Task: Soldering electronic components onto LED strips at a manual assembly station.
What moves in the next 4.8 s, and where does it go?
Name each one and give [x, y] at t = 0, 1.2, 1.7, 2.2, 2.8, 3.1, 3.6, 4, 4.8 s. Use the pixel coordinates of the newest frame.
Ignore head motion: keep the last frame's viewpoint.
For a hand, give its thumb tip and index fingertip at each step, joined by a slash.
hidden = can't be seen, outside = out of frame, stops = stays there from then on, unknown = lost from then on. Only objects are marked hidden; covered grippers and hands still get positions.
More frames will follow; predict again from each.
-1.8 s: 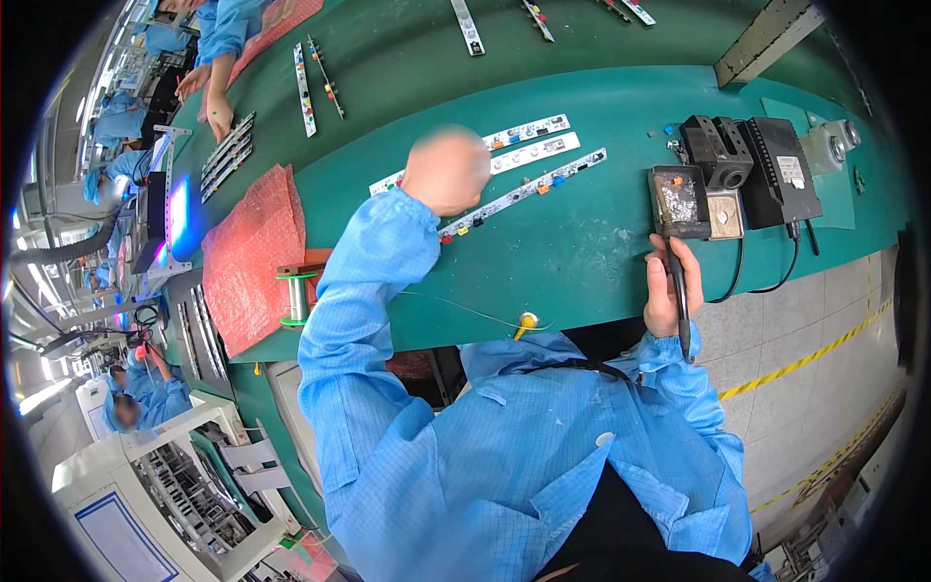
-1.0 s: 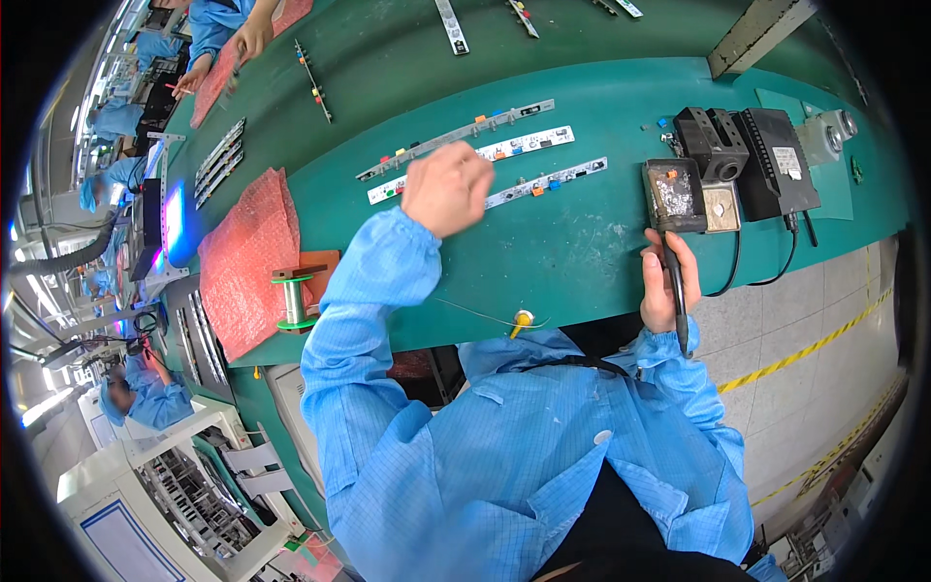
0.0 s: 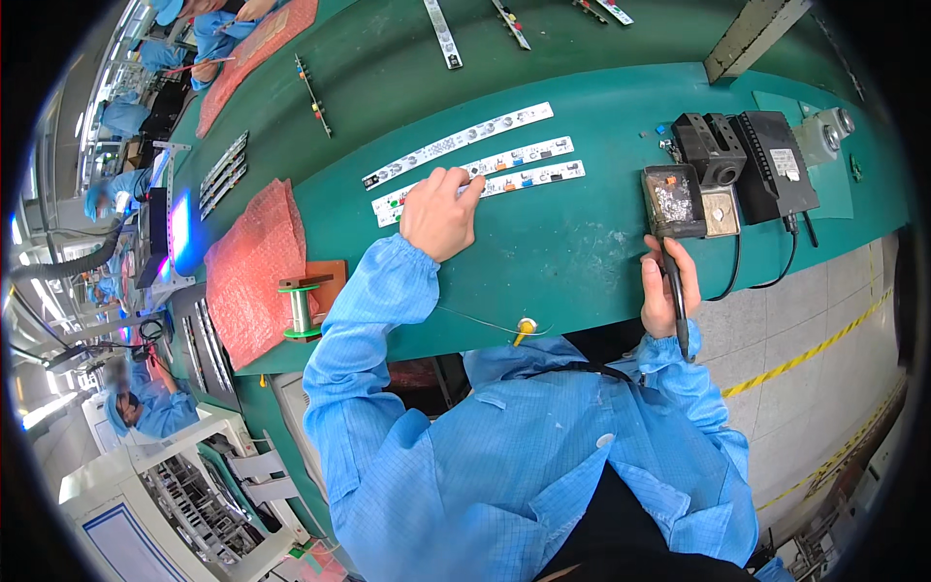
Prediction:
white LED circuit strip: [441, 29] [441, 29] [441, 29] [427, 4] [408, 29] [459, 148] [520, 251] [509, 242] [506, 245]
left hand: [474, 199]/[481, 182] [456, 158]/[455, 155] [448, 95]/[436, 101] [438, 56]/[417, 60] [371, 86]/[375, 81] [344, 195]/[355, 170] [437, 270]/[441, 248] [475, 245]/[483, 232] [486, 255]/[489, 250]

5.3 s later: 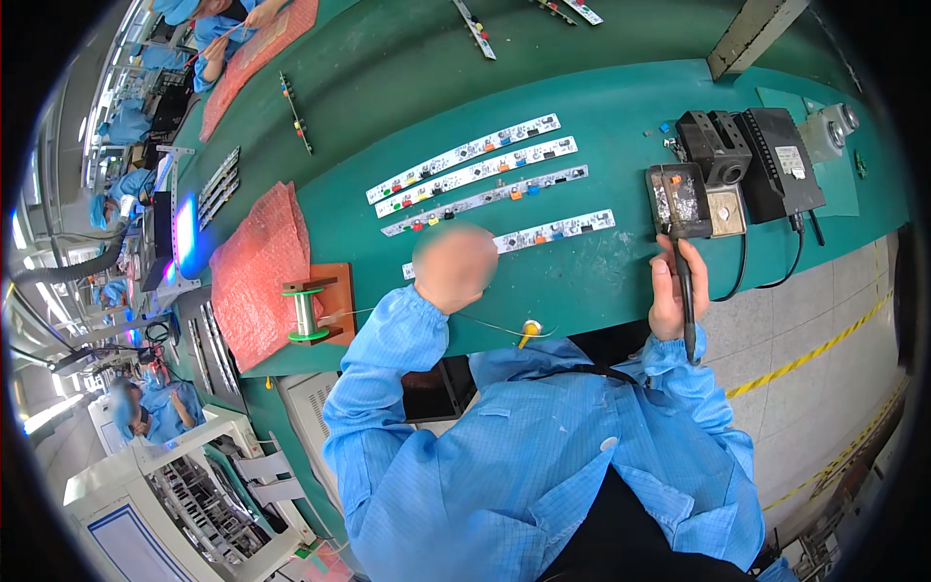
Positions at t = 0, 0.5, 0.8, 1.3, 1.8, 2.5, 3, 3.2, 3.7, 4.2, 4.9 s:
black soldering iron: [682, 276] [675, 280] [668, 275] [672, 277] [697, 261] [696, 263] [685, 261] [684, 260] [674, 265] [674, 265] [718, 243]
white LED circuit strip: [509, 242] [520, 214] stops
white LED circuit strip: [473, 26] [473, 26] [457, 18] [441, 44] [526, 258] [509, 236] [534, 226] stops
white LED circuit strip: [553, 10] [553, 10] [553, 10] [553, 10] [553, 10] [553, 10] [553, 10] [553, 10] outside outside [510, 323]
white LED circuit strip: [583, 10] [583, 10] [583, 10] [583, 10] [583, 10] [583, 10] [583, 10] [583, 10] [583, 10] outside [537, 300]
left hand: [490, 257]/[492, 247] [466, 165]/[463, 159] [454, 21]/[437, 28] [400, 92]/[407, 97] [485, 261]/[489, 256] [488, 254]/[493, 247] [484, 132]/[485, 127] [507, 17]/[495, 24] outside/[491, 0] outside [503, 286]/[489, 268]
right hand: [658, 266]/[678, 238] [653, 271]/[671, 244] [649, 273]/[670, 249] [650, 272]/[674, 253] [664, 265]/[702, 239] [664, 267]/[701, 240] [653, 276]/[691, 250] [652, 280]/[690, 257] [643, 288]/[678, 263] [643, 283]/[678, 261] [696, 267]/[719, 234]

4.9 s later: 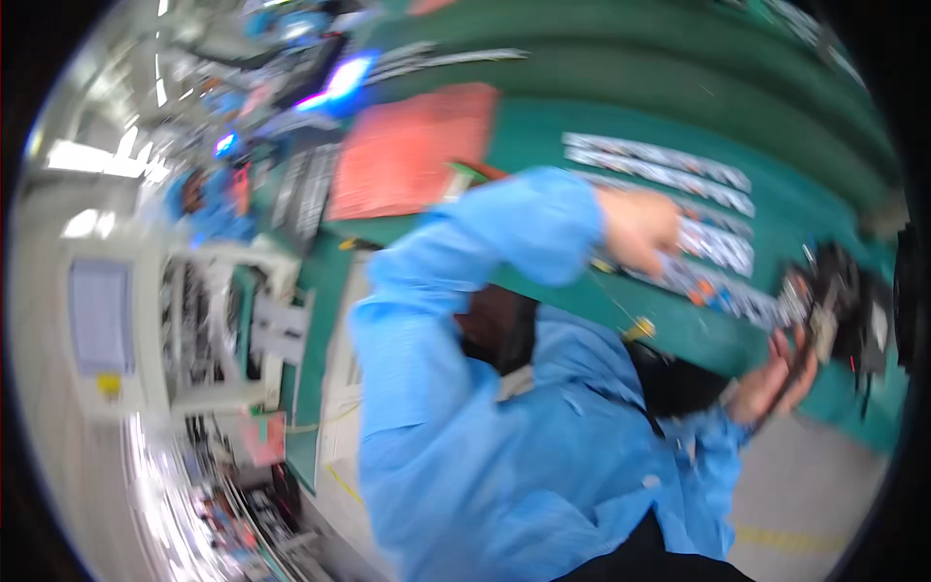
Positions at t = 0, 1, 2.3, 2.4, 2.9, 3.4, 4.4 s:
black soldering iron: [807, 349] [773, 356] [761, 322] [759, 323] [759, 327] stops
white LED circuit strip: [698, 278] [688, 284] [653, 270] [654, 270] [657, 280] [661, 277] [674, 283]
white LED circuit strip: [695, 290] [681, 297] [646, 285] [648, 286] [648, 301] [653, 294] [668, 305]
thin silver solder wire: [582, 309] [582, 309] [582, 309] [582, 309] [582, 309] [582, 309] [569, 285]
left hand: [651, 274]/[646, 254] [654, 283]/[643, 261] [560, 252]/[550, 222] [559, 249]/[551, 222] [551, 235]/[540, 242] [557, 236]/[544, 232] [617, 385]/[634, 376]
right hand: [785, 357]/[810, 345] [759, 334]/[783, 325] [736, 321]/[759, 302] [734, 323]/[758, 305] [740, 322]/[761, 303] [743, 319]/[767, 302] [745, 323]/[771, 305]

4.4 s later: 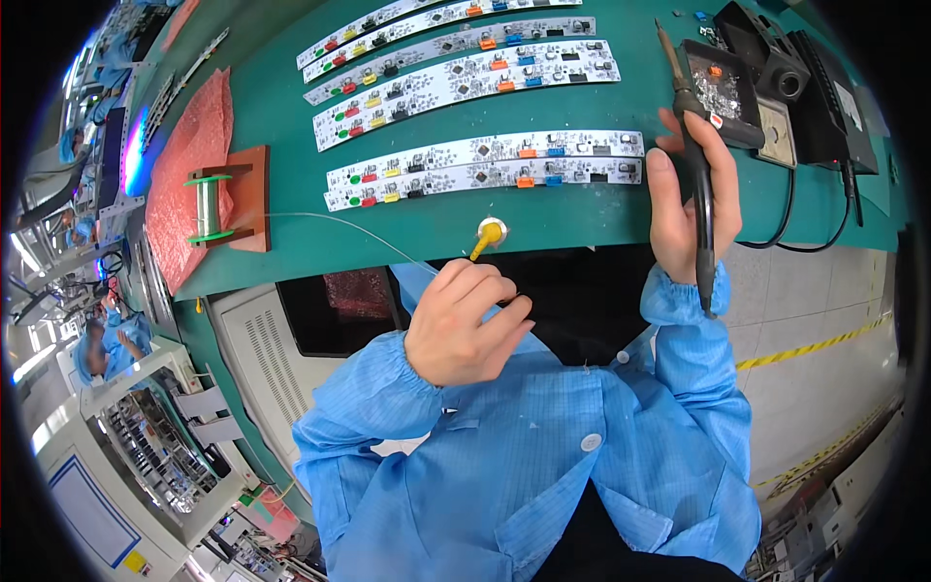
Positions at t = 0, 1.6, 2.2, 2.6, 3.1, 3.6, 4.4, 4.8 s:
black soldering iron: [694, 153] [770, 146] [745, 161] [751, 187] [763, 192] [780, 201] [782, 203] [798, 200]
thin silver solder wire: [371, 233] [466, 298] stops
right hand: [656, 156]/[685, 113] [757, 129]/[765, 99] [728, 157]/[744, 127] [724, 220]/[757, 186] [715, 231]/[769, 213] [706, 222]/[791, 215] [715, 226]/[797, 216] [747, 225]/[815, 218]

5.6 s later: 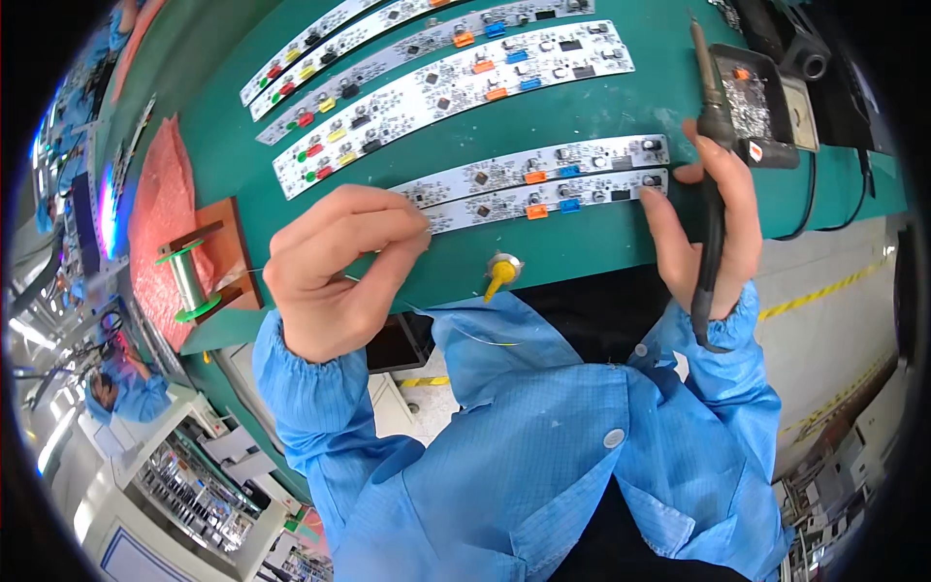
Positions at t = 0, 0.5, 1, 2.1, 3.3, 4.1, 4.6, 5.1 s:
black soldering iron: [714, 160] [721, 167] [708, 172] [696, 200] [694, 185] [698, 191] [695, 197] [694, 168]
white LED circuit strip: [483, 210] [496, 217] [533, 204] [596, 215] [586, 211] [478, 237] [472, 237] [471, 229]
left hand: [412, 233]/[420, 221] [452, 224]/[466, 216] [500, 236]/[521, 227] [552, 224]/[588, 219] [562, 233]/[595, 216] [572, 233]/[584, 219] [580, 246]/[592, 225] [586, 234]/[592, 206]
right hand: [649, 194]/[690, 137] [655, 198]/[702, 143] [648, 209]/[690, 180] [646, 244]/[667, 222] [646, 215]/[686, 199] [651, 216]/[686, 201] [660, 226]/[685, 208] [660, 203]/[678, 164]

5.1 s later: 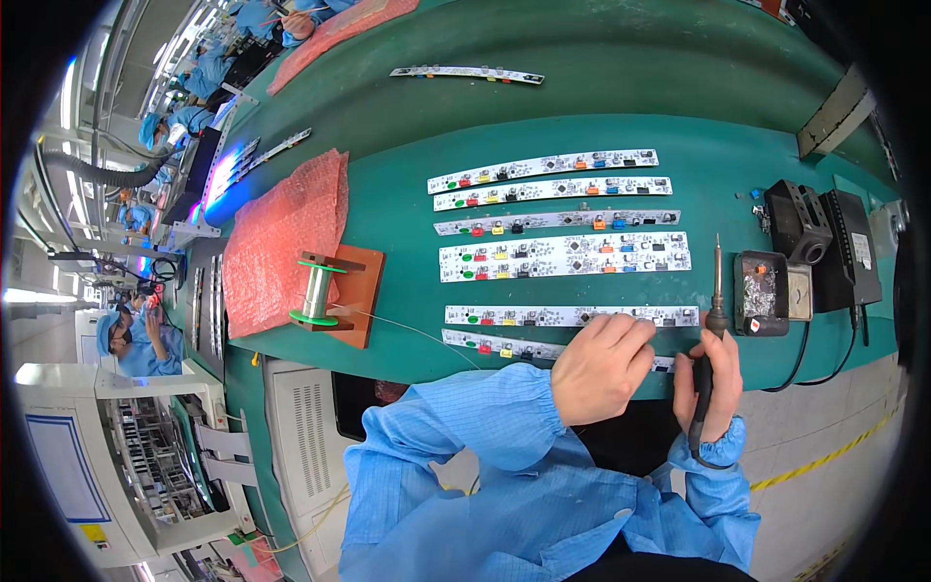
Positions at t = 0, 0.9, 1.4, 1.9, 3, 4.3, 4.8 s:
black soldering iron: [713, 335] [723, 334] [729, 326] [734, 332] [677, 421] [725, 367] [723, 365]
white LED circuit strip: [556, 352] [573, 360] stops
white LED circuit strip: [468, 73] [465, 78] [439, 72] hidden hidden hidden hidden
thin silver solder wire: [412, 329] [412, 329] [412, 329] [464, 372] [446, 410] [480, 395] [480, 397]
left hand: [634, 371]/[643, 353] [448, 85]/[456, 74] [418, 69]/[415, 63] [586, 422]/[601, 404] [615, 502]/[603, 500] [627, 381]/[624, 384] [632, 381]/[626, 382]
right hand: [686, 359]/[702, 331] [684, 365]/[716, 336] [691, 356]/[723, 329] [691, 358]/[730, 326] [639, 488]/[682, 448] [734, 377]/[734, 359] [735, 370]/[733, 356]

